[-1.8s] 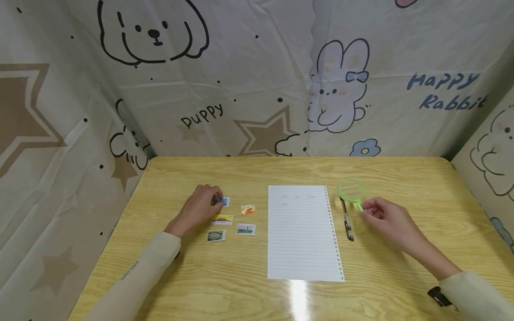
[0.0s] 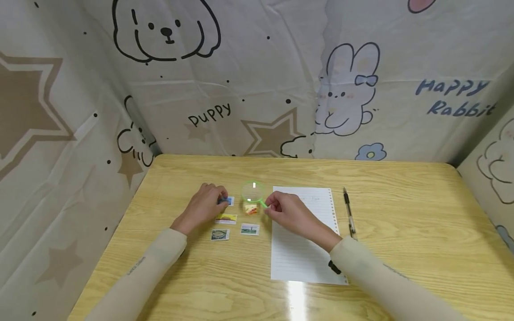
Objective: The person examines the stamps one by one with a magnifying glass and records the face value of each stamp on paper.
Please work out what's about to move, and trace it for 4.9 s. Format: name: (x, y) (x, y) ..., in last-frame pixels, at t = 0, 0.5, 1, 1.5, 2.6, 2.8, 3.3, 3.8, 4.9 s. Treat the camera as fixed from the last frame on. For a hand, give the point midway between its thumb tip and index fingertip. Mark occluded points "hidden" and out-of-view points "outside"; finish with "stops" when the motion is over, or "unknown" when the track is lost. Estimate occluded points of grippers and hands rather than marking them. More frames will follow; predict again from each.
green magnifying glass: (256, 194) (241, 196) (236, 200) (238, 198) (295, 185) (307, 186) (333, 187) (358, 191) (384, 206)
left hand: (228, 201) (228, 201) (224, 202) (226, 200) (228, 201) (228, 201) (228, 201) (229, 201) (242, 200)
right hand: (266, 208) (254, 209) (249, 211) (251, 210) (301, 200) (312, 201) (336, 204) (359, 208) (384, 219)

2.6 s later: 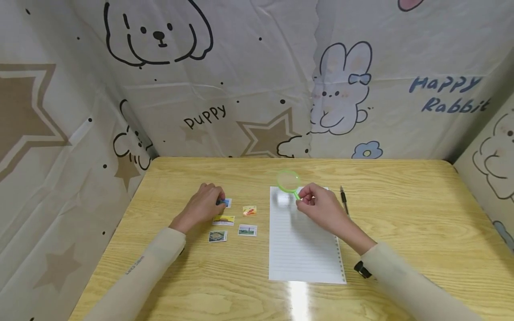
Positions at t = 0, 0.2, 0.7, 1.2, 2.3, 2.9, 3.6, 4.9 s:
green magnifying glass: (291, 185) (303, 186) (329, 186) (354, 190) (381, 204) stops
left hand: (225, 202) (225, 202) (225, 202) (226, 202) (239, 201) (260, 212) (272, 226) (280, 230)
right hand: (297, 200) (308, 201) (332, 203) (355, 207) (380, 217) (379, 217) (378, 205) (341, 203)

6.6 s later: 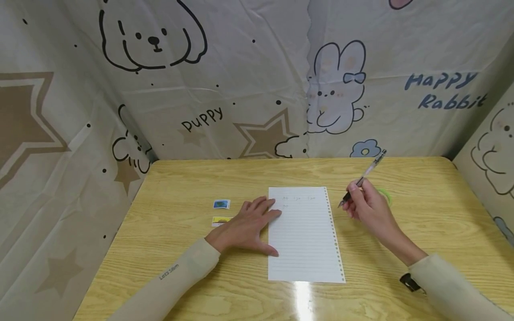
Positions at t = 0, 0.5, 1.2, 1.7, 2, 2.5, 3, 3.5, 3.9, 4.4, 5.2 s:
black pen: (362, 178) (359, 196) (334, 195) (324, 195) (322, 195) (323, 194) (326, 195) (325, 195) (328, 193) (331, 193) (347, 194)
right hand: (344, 188) (330, 198) (311, 197) (304, 197) (303, 198) (303, 199) (307, 198) (306, 198) (307, 195) (318, 184) (338, 187)

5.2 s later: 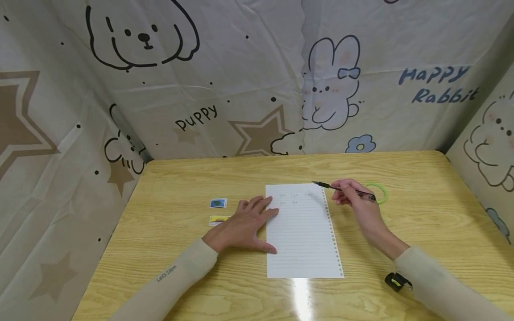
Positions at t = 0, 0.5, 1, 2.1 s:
black pen: (344, 190) (355, 194) (355, 196) (352, 201)
right hand: (334, 184) (343, 191) (341, 200) (338, 210)

